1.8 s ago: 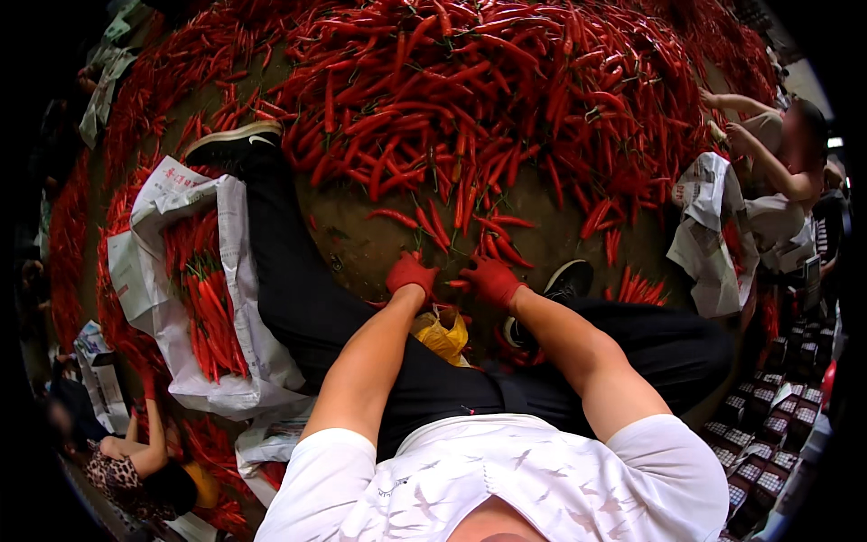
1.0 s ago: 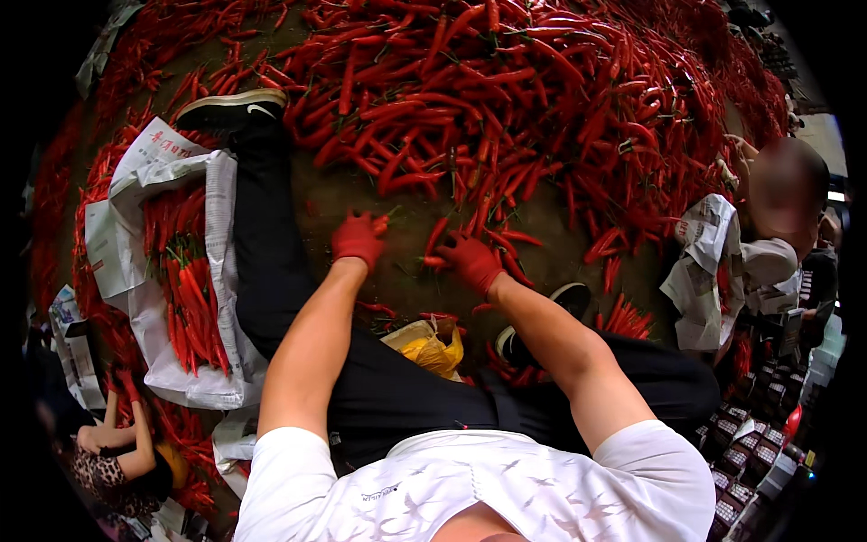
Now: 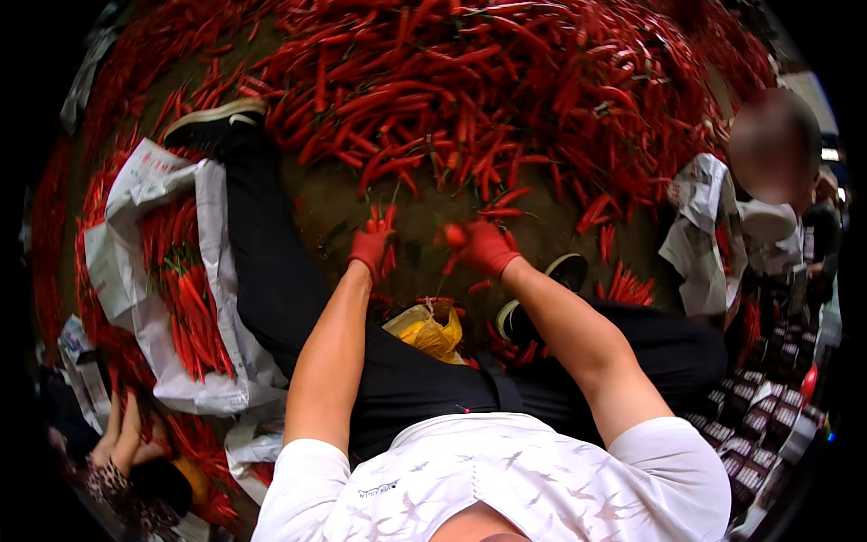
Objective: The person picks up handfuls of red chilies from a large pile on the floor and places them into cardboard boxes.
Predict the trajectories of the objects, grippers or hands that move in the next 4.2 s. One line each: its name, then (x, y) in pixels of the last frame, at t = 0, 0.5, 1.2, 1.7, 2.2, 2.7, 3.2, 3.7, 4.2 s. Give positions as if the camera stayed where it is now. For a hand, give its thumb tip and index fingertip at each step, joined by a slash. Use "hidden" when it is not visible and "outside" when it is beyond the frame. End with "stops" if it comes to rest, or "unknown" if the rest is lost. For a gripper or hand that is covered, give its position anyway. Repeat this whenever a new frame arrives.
bunch of red chilies: (381, 230) (393, 241) (420, 238) (404, 233) (414, 230) (418, 232) (411, 229) (420, 229) (398, 242)
left hand: (394, 229)/(386, 228) (402, 233)/(382, 229) (424, 259)/(407, 228) (426, 244)/(388, 226) (425, 245)/(391, 214) (429, 247)/(402, 212) (428, 246)/(386, 216) (431, 237)/(404, 218) (415, 239)/(381, 225)
right hand: (455, 248)/(452, 230) (403, 260)/(410, 243) (523, 213)/(523, 213) (464, 250)/(480, 232) (445, 218)/(455, 208) (503, 229)/(493, 217) (447, 232)/(462, 221) (476, 164)/(480, 142) (494, 193)/(484, 182)

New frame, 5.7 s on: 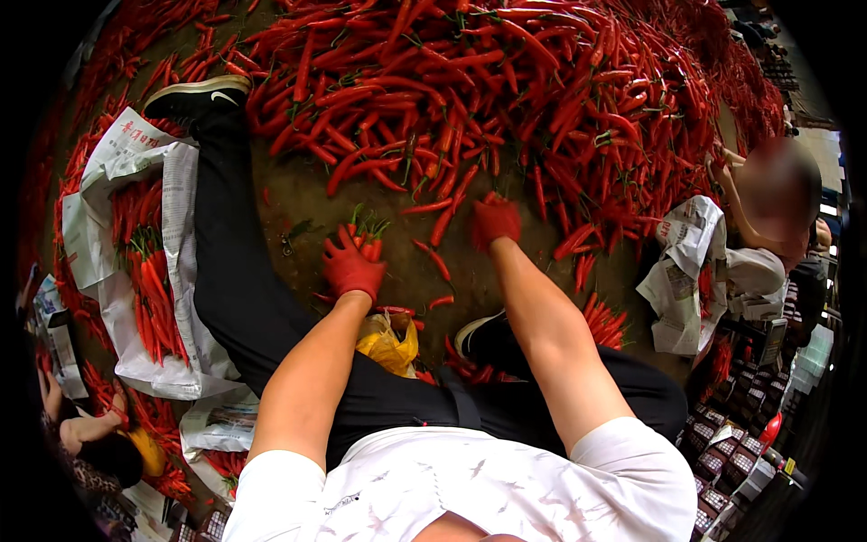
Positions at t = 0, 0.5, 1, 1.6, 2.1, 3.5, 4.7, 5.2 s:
bunch of red chilies: (364, 245) (372, 243) (369, 245) (372, 248) (372, 244) (370, 242) (392, 240) (387, 236)
left hand: (381, 264)/(339, 225) (384, 264)/(343, 226) (384, 262)/(344, 223) (388, 263)/(347, 223) (389, 260)/(346, 221) (386, 259)/(344, 220) (411, 254)/(363, 206) (403, 251)/(357, 204)
right hand: (475, 196)/(493, 202) (480, 179)/(489, 177) (464, 223)/(474, 219) (454, 204)/(459, 176) (473, 235)/(489, 213) (447, 256)/(457, 236) (443, 234)/(448, 230) (408, 234)/(416, 231)

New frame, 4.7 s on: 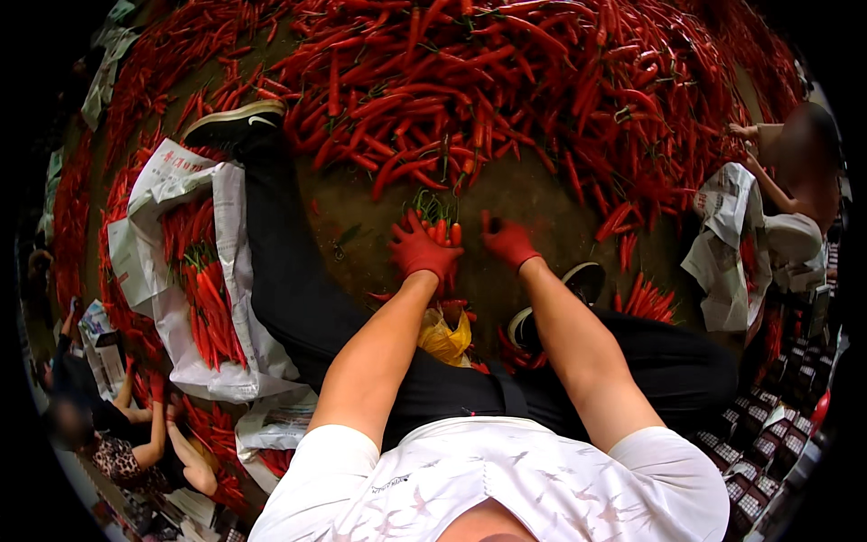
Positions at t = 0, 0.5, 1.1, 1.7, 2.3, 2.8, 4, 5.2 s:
bunch of red chilies: (439, 238) (436, 235) (454, 246) (442, 240) (429, 236) (202, 281) (209, 293) (181, 301)
left hand: (458, 251)/(408, 209) (451, 248)/(403, 208) (455, 246)/(405, 207) (456, 239)/(410, 212) (441, 231)/(388, 215) (197, 290)/(164, 257) (190, 261)/(171, 251) (396, 188)/(403, 178)
right hand: (487, 230)/(492, 226) (454, 232)/(461, 229) (484, 241)/(495, 230) (470, 231)/(481, 237) (428, 219)/(415, 219) (185, 268)/(180, 278) (424, 157)/(437, 129) (422, 216)/(421, 165)

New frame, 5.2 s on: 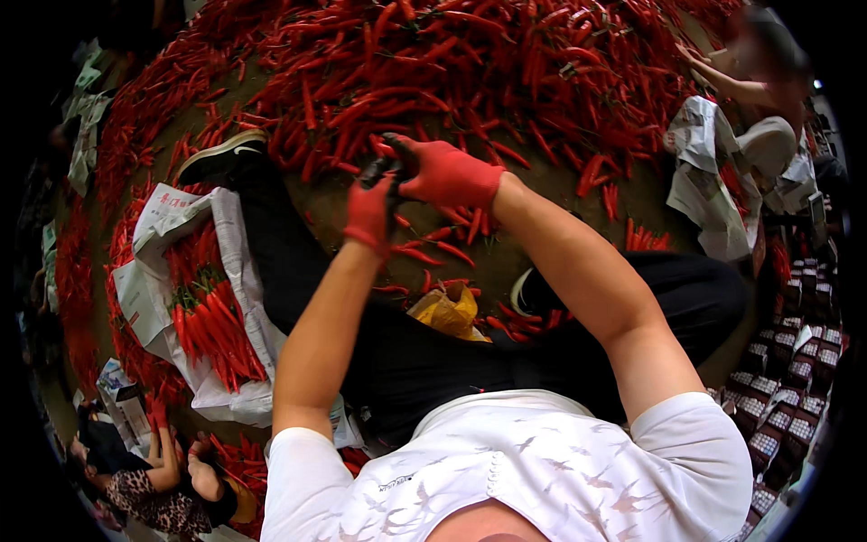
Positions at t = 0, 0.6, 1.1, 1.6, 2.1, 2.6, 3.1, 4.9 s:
bunch of red chilies: hidden (369, 233) (407, 249) (406, 207) (388, 217) (389, 230) (405, 225) (425, 230)
left hand: (383, 171)/(387, 163) (382, 227)/(362, 231) (419, 246)/(404, 243) (402, 215)/(398, 193) (395, 226)/(386, 214) (394, 223)/(379, 215) (417, 223)/(394, 215) (435, 232)/(420, 221)
right hand: (409, 187)/(401, 146) (451, 275)/(446, 245) (446, 211)/(457, 214) (457, 205)/(462, 198) (447, 218)/(441, 198) (429, 224)/(435, 213) (425, 217)/(435, 207) (461, 173)/(460, 169)

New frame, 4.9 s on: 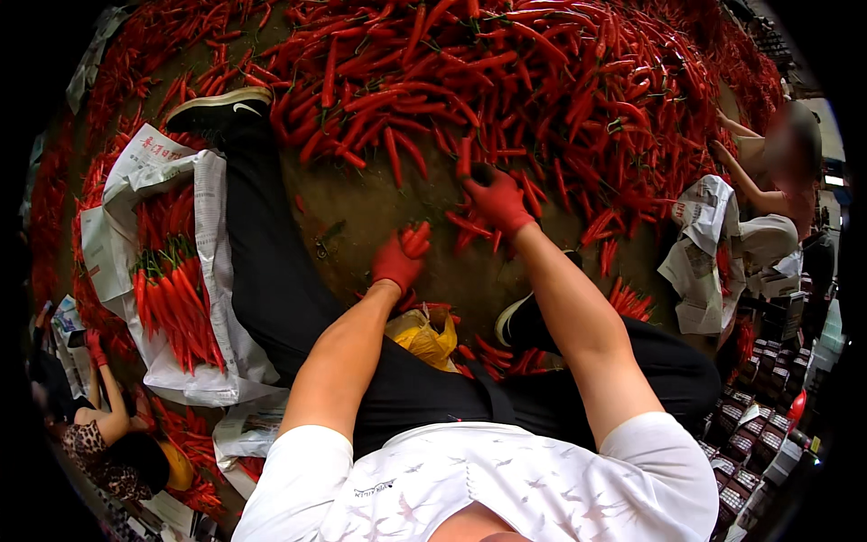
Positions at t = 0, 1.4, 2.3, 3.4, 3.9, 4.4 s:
bunch of red chilies: (413, 243) (392, 239) (396, 223) (399, 215) (396, 217) (405, 215)
left hand: (424, 248)/(410, 230) (397, 247)/(370, 234) (411, 244)/(375, 201) (416, 236)/(376, 202) stops
right hand: (468, 194)/(467, 188) (399, 275)/(412, 256) (529, 213)/(521, 192) (505, 215)/(517, 201) (503, 228)/(505, 230) (508, 236)/(520, 228)

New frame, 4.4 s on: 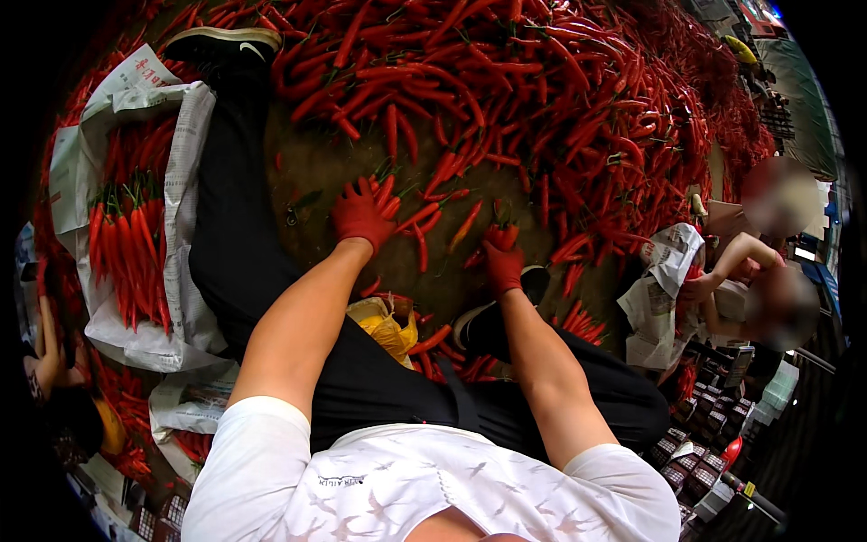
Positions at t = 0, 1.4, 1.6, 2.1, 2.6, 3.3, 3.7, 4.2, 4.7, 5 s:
bunch of red chilies: (382, 199) (380, 186) (398, 213) (396, 177) (135, 310) (156, 298) (138, 317) (144, 278) (146, 314) (146, 314)
handful of red chilies: hidden hidden hidden hidden hidden hidden (414, 210) (443, 239) stops
left hand: (391, 223)/(360, 183) (398, 210)/(353, 168) (416, 226)/(390, 196) (418, 206)/(370, 163) (140, 305)/(140, 272) (127, 275)/(116, 279) (121, 281)/(113, 276) (129, 252)/(118, 259) (352, 230)/(364, 197) (400, 272)/(406, 255)
right hand: (479, 240)/(491, 234) (436, 238)/(454, 230) (407, 230)/(416, 229) (400, 220)/(393, 210) (131, 344)/(140, 347) (470, 138)/(485, 117) (399, 207)/(430, 186) (468, 223)/(469, 210) (450, 228)/(434, 217) (449, 249)/(427, 238)

